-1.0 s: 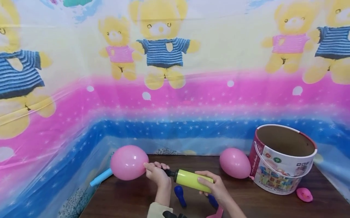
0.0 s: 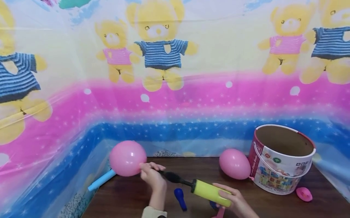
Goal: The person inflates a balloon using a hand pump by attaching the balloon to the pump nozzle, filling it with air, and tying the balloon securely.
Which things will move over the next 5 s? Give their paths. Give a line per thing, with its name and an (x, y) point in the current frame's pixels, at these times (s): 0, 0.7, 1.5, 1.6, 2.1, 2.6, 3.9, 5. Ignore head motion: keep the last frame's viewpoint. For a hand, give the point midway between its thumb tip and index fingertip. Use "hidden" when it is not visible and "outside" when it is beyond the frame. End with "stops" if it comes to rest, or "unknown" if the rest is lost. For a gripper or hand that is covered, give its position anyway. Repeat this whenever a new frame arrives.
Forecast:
pink balloon: (128, 158) (130, 152) (174, 143) (174, 143) (166, 146) (177, 146) (211, 188) (210, 192)
yellow and black hand pump: (203, 190) (220, 188) (223, 190) stops
left hand: (144, 162) (149, 162) (182, 160) (185, 157) (179, 157) (172, 163) (185, 172) (185, 177)
right hand: (211, 183) (224, 183) (185, 168) (181, 164) (179, 169) (198, 183) (184, 163) (185, 173)

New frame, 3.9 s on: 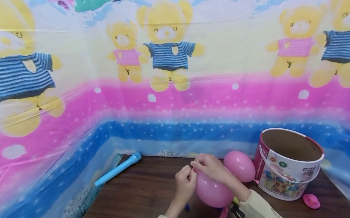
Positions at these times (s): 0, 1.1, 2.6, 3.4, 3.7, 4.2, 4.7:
pink balloon: (214, 188) (213, 192) (219, 200) (221, 210) (220, 206) (201, 152) (212, 142)
left hand: (189, 171) (189, 177) (192, 174) (199, 183) (197, 177) (201, 161) (204, 172)
right hand: (188, 163) (188, 173) (195, 176) (198, 182) (196, 178) (201, 152) (220, 143)

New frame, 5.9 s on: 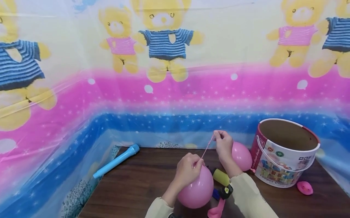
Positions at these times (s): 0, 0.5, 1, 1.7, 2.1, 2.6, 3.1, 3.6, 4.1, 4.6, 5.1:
pink balloon: (196, 189) (195, 177) (181, 172) (159, 166) (156, 162) (156, 160) (105, 183) stops
blue balloon: (182, 185) (182, 185) (182, 185) (182, 185) (182, 185) (182, 185) (182, 185) (183, 186) (183, 172) (176, 161) (176, 167)
left hand: (198, 159) (193, 151) (179, 149) (155, 146) (150, 146) (157, 146) (176, 164) (182, 190) (180, 173) (173, 162) (174, 165)
right hand: (208, 131) (191, 146) (202, 152) (221, 176) (223, 177) (223, 177) (224, 176) (224, 177) (226, 175) (229, 173) (228, 173)

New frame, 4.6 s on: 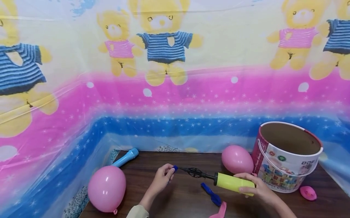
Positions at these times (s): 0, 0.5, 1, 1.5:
yellow and black hand pump: (226, 182) (226, 184) (219, 180) (209, 177)
blue balloon: (174, 168) (175, 174) (175, 173) (172, 158)
left hand: (173, 167) (174, 170) (179, 169) (177, 155)
right hand: (230, 177) (229, 178) (222, 174) (213, 174)

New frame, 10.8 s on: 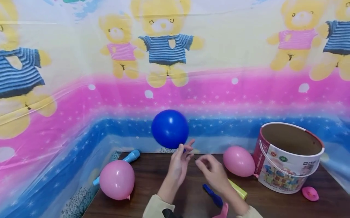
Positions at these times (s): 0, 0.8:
right hand: (194, 158) (183, 174)

